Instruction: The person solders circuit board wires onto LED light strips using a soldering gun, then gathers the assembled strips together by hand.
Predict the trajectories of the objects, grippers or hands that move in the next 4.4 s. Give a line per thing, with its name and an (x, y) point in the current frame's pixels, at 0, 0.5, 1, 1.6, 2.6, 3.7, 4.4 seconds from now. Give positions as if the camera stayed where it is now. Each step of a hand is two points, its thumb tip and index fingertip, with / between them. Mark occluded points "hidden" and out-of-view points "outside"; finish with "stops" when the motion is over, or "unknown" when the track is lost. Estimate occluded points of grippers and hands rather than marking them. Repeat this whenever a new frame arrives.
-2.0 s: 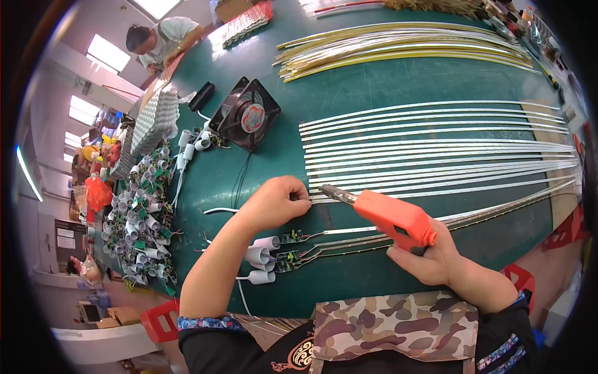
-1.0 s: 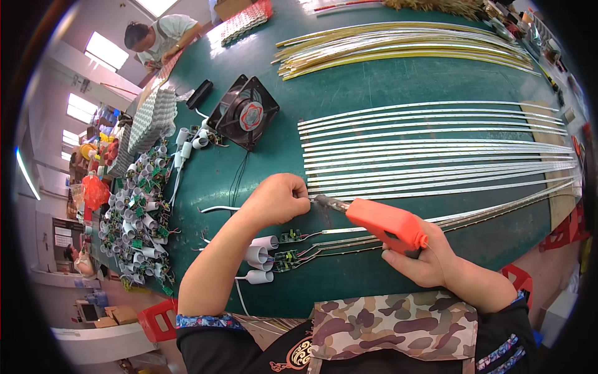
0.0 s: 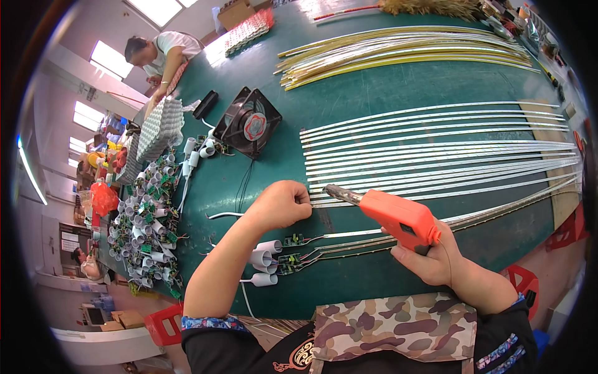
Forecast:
orange soldering gun: (397, 215) (398, 214) (405, 210) (411, 204) (381, 179) (370, 200) (399, 169)
white lamp socket with circuit board: hidden hidden (291, 204) (291, 252) stops
white lamp socket with circuit board: hidden hidden hidden (189, 148) (326, 223) (344, 241) (328, 238)
left hand: (305, 210)/(301, 211) (307, 209)/(302, 210) (302, 211)/(297, 197) (217, 152)/(207, 137) (323, 219)/(318, 206) (352, 208)/(346, 206) (338, 197)/(338, 201)
right hand: (393, 255)/(393, 215) (395, 253)/(393, 215) (402, 248)/(395, 211) (408, 241)/(401, 210) (352, 244)/(370, 180) (361, 239)/(386, 178) (373, 220)/(392, 158)

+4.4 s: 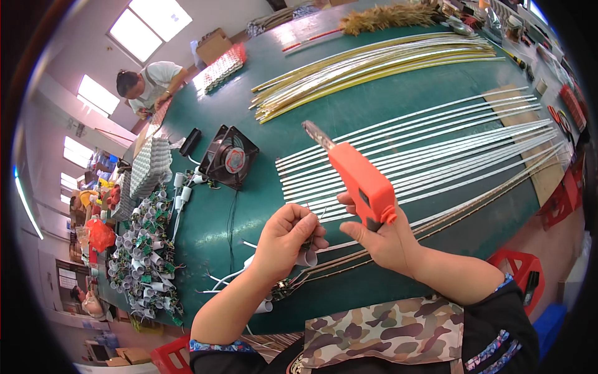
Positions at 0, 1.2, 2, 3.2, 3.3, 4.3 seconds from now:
orange soldering gun: (362, 182) (357, 223) (351, 233) (360, 223) (361, 223) (352, 227)
white lamp socket with circuit board: (307, 252) (265, 253) stops
left hand: (311, 215)/(313, 219) (286, 231)/(281, 233) (287, 230)/(284, 231) (284, 233)/(283, 230) (284, 236)/(283, 231) (287, 229)/(280, 230)
right hand: (344, 231)/(355, 173) (360, 258)/(351, 235) (358, 266)/(349, 237) (363, 261)/(355, 226) (363, 261)/(355, 226) (357, 262)/(348, 227)

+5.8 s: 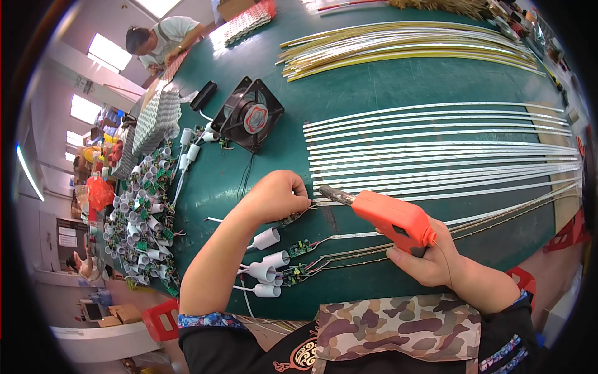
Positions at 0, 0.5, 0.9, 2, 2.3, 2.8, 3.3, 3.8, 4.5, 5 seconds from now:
orange soldering gun: (392, 216) (395, 213) (395, 212) (385, 220) (386, 221) (396, 214) (403, 207) (401, 207) (413, 201) (446, 180)
white lamp socket with circuit board: (278, 229) (278, 233) (279, 231) (278, 229) (279, 227) (279, 226) (281, 225) (282, 226) (294, 217) (284, 255)
white LED light strip: (450, 194) (450, 194) (450, 194) (450, 194) (450, 194) (450, 194) (450, 194) (450, 194) (463, 194) (492, 212)
left hand: (306, 204)/(298, 203) (295, 209)/(307, 203) (309, 208)/(306, 206) (307, 205)/(302, 203) (308, 207)/(301, 203) (307, 207)/(300, 204) (307, 205)/(301, 203) (305, 205)/(300, 202) (299, 224)/(300, 211) (266, 224)/(266, 203)
right hand: (389, 256)/(387, 216) (392, 252)/(392, 211) (392, 251)/(392, 212) (387, 255)/(382, 220) (387, 256)/(383, 221) (393, 255)/(390, 217) (398, 249)/(395, 212) (396, 248)/(397, 207) (407, 243)/(400, 205) (432, 227)/(432, 181)

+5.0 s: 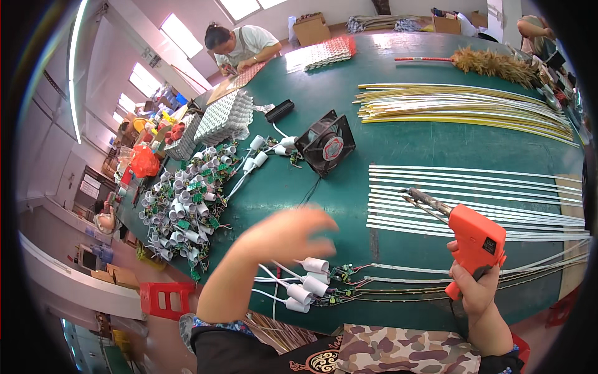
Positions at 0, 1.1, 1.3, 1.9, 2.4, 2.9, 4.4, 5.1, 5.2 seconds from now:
orange soldering gun: (475, 234) (465, 237) (464, 237) (447, 230) (455, 231) (491, 218) (472, 224) (474, 227) (473, 231)
white lamp socket with circuit board: hidden (242, 145) (281, 184) (413, 249) (421, 276) (421, 279) (418, 261) (413, 268) (405, 271)
left hand: (319, 239)/(323, 222) (238, 142)/(238, 143) (268, 176)/(270, 177) (397, 273)/(411, 247) (397, 268)/(412, 254) (409, 282)/(420, 272) (423, 265)/(428, 258) (433, 245)/(429, 247) (429, 251)/(423, 251)
right hand: (456, 270)/(464, 233) (449, 271)/(453, 237) (450, 272)/(453, 238) (422, 265)/(433, 238) (430, 263)/(439, 242) (463, 244)/(463, 234) (446, 251)/(451, 242) (443, 257)/(445, 252) (441, 260)/(446, 251)

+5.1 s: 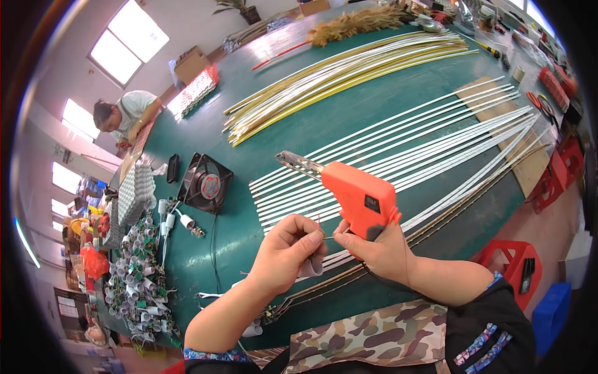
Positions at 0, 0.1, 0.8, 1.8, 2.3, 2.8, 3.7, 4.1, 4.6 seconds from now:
orange soldering gun: (361, 194) (360, 199) (346, 210) (327, 238) (326, 240) (321, 245) (328, 235) stops
white lamp socket with circuit board: (311, 263) (304, 269) (236, 265) (240, 263) (239, 264) (239, 263) (238, 264) (239, 262) (249, 247)
left hand: (319, 233)/(319, 237) (318, 240)/(315, 243) (263, 245)/(260, 247) (264, 243)/(261, 245) (263, 244)/(260, 246) (263, 243)/(260, 246) (263, 244)/(259, 246) (259, 244)/(259, 244) (263, 250)/(261, 245)
right hand: (339, 238)/(341, 233) (338, 243)/(340, 231) (342, 252)/(331, 223) (333, 269)/(321, 244) (332, 270)/(321, 240) (331, 275)/(318, 241) (333, 269)/(323, 236) (335, 269)/(325, 235) (336, 268)/(326, 232)

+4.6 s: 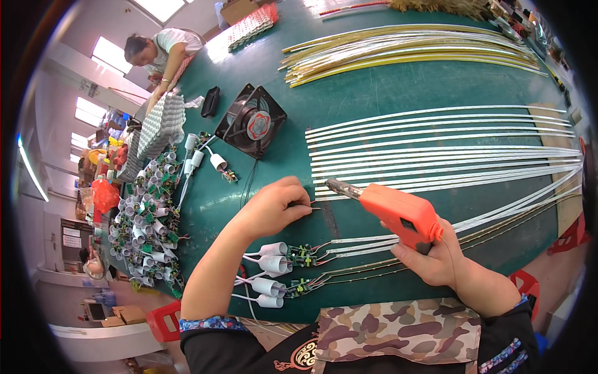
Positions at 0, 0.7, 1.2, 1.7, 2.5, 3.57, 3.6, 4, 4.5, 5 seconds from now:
orange soldering gun: (400, 210) (389, 214) (385, 218) (396, 210) (401, 208) (387, 217) (387, 217) (386, 220) (403, 207) (402, 209)
white lamp socket with circuit board: (290, 205) (296, 195) (298, 194) (298, 194) (294, 203) (301, 198) stops
right hand: (394, 253)/(393, 210) (385, 252)/(384, 212) (383, 254)/(380, 218) (392, 250)/(388, 215) (395, 251)/(396, 210) (383, 254)/(384, 214) (383, 254)/(383, 214) (385, 255)/(384, 217) (397, 248)/(394, 213) (396, 250)/(396, 211)

